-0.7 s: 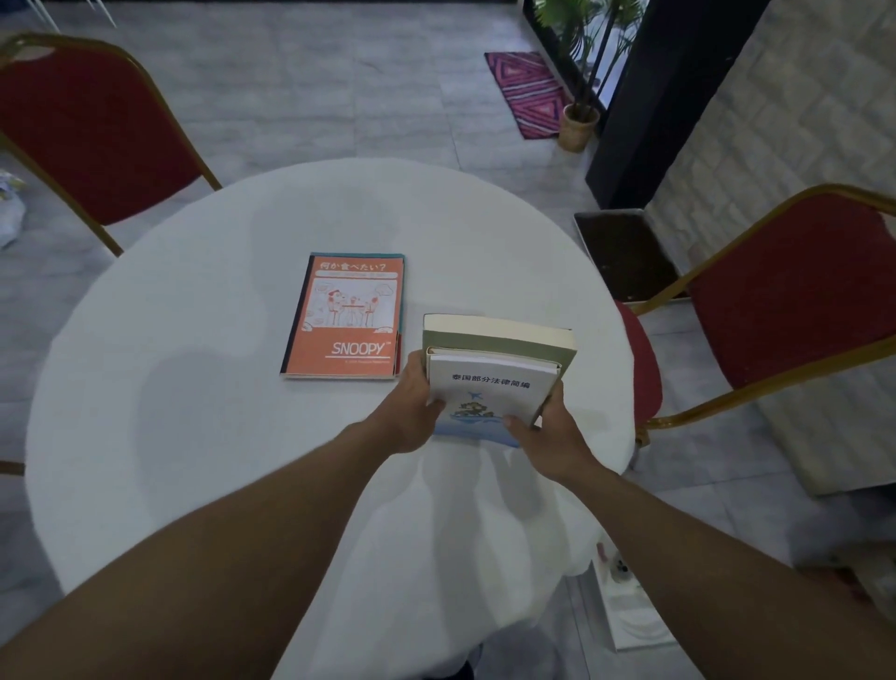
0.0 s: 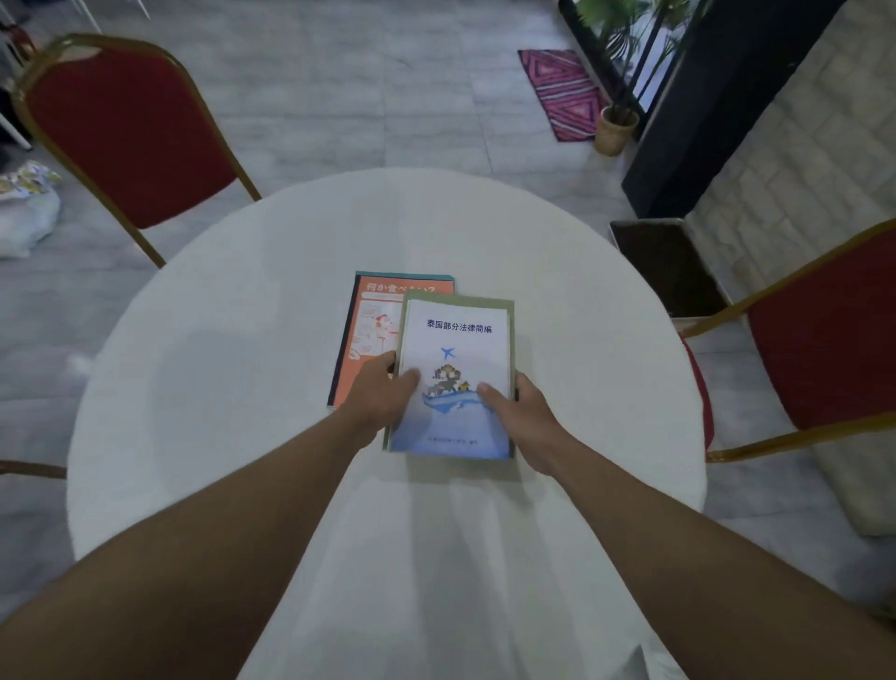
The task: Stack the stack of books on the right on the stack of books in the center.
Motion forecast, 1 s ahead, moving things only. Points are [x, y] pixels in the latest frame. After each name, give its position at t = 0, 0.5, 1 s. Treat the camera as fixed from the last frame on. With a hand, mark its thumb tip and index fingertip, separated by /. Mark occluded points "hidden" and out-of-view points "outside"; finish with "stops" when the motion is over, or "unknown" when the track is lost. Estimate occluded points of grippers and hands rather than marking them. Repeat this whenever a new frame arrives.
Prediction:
stack of books with a white and blue illustrated cover on top: [452, 376] [402, 336] [396, 333]
left hand: [413, 371]/[418, 365] [366, 330]/[366, 330] [362, 329]/[364, 317]
right hand: [481, 385]/[487, 377] [423, 338]/[438, 342] [414, 334]/[454, 325]

